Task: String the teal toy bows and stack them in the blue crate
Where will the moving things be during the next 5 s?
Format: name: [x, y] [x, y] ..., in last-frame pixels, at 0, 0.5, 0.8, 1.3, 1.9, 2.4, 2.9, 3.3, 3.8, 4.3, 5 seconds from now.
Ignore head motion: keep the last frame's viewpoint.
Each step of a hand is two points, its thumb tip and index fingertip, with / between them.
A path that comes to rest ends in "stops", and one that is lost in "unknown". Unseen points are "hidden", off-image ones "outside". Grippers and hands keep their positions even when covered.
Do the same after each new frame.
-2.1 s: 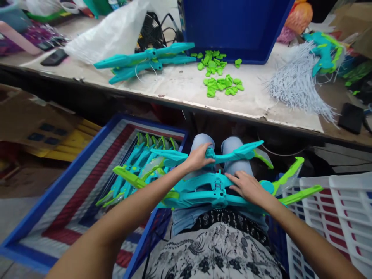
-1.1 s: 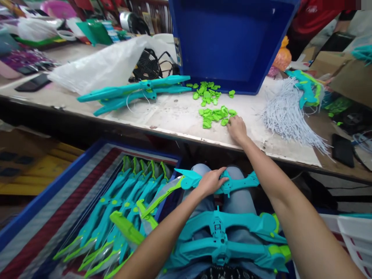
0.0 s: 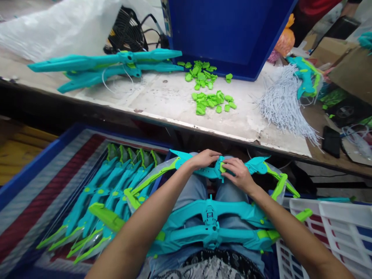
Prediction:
small green plastic cap: hidden hidden hidden [232, 106] [237, 106] [244, 129] [226, 171] [225, 174] [223, 176] [225, 176] hidden
left hand: [220, 157]/[223, 156] [223, 162]/[222, 159] [222, 163]/[221, 159] [221, 164]/[221, 160] [217, 174]/[222, 158] [228, 168]/[223, 168] [229, 163]/[226, 166] [229, 171]/[222, 167] [229, 174]/[222, 169] [229, 175]/[222, 167] [220, 170]/[224, 161]
right hand: [222, 172]/[220, 167] [220, 171]/[222, 157] [217, 171]/[218, 154] [217, 172]/[216, 156] [237, 109]/[236, 107] [243, 132]/[241, 129] [226, 175]/[224, 170] [224, 174]/[228, 159] [221, 178]/[225, 160] [222, 178]/[223, 167] [246, 191]/[250, 190]

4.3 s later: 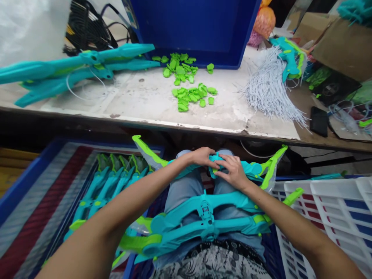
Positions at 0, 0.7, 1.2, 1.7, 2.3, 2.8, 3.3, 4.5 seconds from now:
teal toy bow with green tips: [214, 164] [209, 160] [199, 161] [200, 160] [200, 160] [200, 160] [199, 160] [202, 159]
white bow string: hidden hidden hidden hidden [290, 148] [295, 154] [286, 152] [238, 147]
left hand: [219, 169]/[213, 162] [210, 166]/[213, 155] [191, 169]/[206, 163] [252, 206]/[252, 205] [264, 191]/[262, 193] [273, 164]/[274, 165] [274, 163]/[275, 164] [206, 136]/[208, 141]
right hand: [214, 173]/[214, 162] [238, 182]/[243, 181] [279, 153]/[270, 152] unknown

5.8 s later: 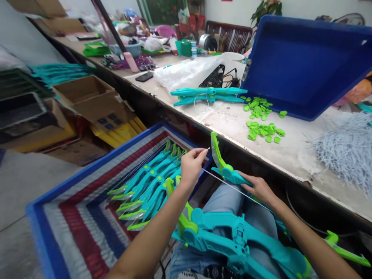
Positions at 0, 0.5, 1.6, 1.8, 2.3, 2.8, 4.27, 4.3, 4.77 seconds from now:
teal toy bow with green tips: [259, 194] [262, 197] [256, 207] [256, 206] [260, 203] [261, 203] [265, 206] [265, 206] [271, 197]
white bow string: [238, 191] [241, 189] [227, 208] [228, 200] [234, 204] [236, 207] [239, 212] [239, 212] [266, 184]
left hand: [207, 149]/[207, 151] [210, 140]/[210, 141] [198, 161]/[198, 159] [197, 162]/[197, 160] [195, 151]/[201, 156] [195, 156]/[195, 157] [199, 162]/[202, 162] [199, 161]/[201, 160] [243, 187]/[251, 181]
right hand: [241, 185]/[236, 172] [241, 186]/[235, 175] [197, 155]/[196, 157] [197, 161]/[201, 165] [197, 153]/[197, 157] [198, 159]/[196, 160] [218, 168]/[217, 164] [221, 172]/[222, 165] [266, 200]/[258, 185]

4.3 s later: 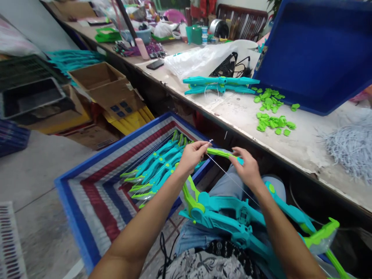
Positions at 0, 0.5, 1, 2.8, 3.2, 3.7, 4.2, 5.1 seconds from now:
teal toy bow with green tips: [271, 191] [278, 184] [240, 157] [165, 164] stops
teal toy bow with green tips: [244, 212] [244, 212] [235, 197] [253, 220] [256, 190] [252, 181] [250, 181] [254, 186]
teal toy bow with green tips: [242, 235] [242, 235] [242, 235] [242, 235] [242, 235] [246, 224] [251, 219] [257, 220]
white bow string: [247, 194] [274, 171] [237, 139] hidden hidden hidden hidden hidden
left hand: [211, 145]/[213, 145] [252, 170]/[260, 166] [231, 157]/[234, 148] [165, 166]/[162, 162] [167, 156]/[166, 153] [241, 223]/[248, 214] [257, 225]/[249, 213] [258, 194]/[257, 173]
right hand: [231, 157]/[231, 151] [272, 187]/[264, 174] [250, 193]/[246, 181] [243, 200]/[244, 203] [254, 182]/[257, 188] [261, 196]/[262, 182] [262, 189]/[257, 179] [293, 145]/[288, 148]

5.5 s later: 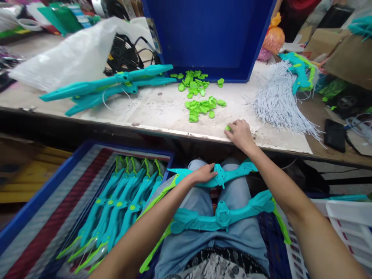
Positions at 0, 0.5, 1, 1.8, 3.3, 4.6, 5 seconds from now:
small green plastic cap: [228, 129] [219, 175] [219, 175] [218, 177] hidden hidden hidden
small green plastic cap: hidden [211, 114] [211, 114] [211, 114] [224, 167] [220, 179] hidden
left hand: [217, 174]/[218, 169] [218, 166]/[220, 170] [221, 170]/[219, 171] [220, 172]/[219, 171] [224, 170]/[220, 174] [223, 176]/[215, 173] [223, 181]/[221, 174]
right hand: [226, 130]/[227, 128] [217, 181]/[215, 173] [217, 180]/[216, 172] [217, 181]/[214, 164] [223, 169]/[221, 162] [219, 180]/[219, 160] [221, 181]/[217, 164]

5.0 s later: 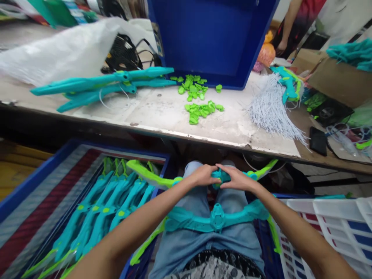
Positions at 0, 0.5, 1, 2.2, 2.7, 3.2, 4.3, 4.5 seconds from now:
teal toy bow with green tips: [217, 218] [217, 218] [217, 216] [217, 214] [217, 215] [218, 208] [218, 222] [218, 223]
small green plastic cap: [220, 108] [212, 105] [228, 130] [218, 218] [219, 215] [219, 204] hidden hidden
small green plastic cap: hidden hidden hidden [221, 108] [221, 108] [218, 104] [222, 215] [219, 225]
left hand: [221, 181]/[218, 174] [217, 184]/[224, 176] [217, 231]/[215, 203] [223, 212]/[216, 209] [218, 216]/[218, 203] [219, 224]/[220, 199] [221, 211]/[219, 212] [222, 211]/[219, 214]
right hand: [219, 181]/[215, 165] [209, 107]/[209, 105] [229, 126]/[229, 124] [216, 220]/[217, 200] [219, 189]/[215, 183] [220, 104]/[219, 104] [223, 218]/[219, 212] [222, 233]/[217, 227]

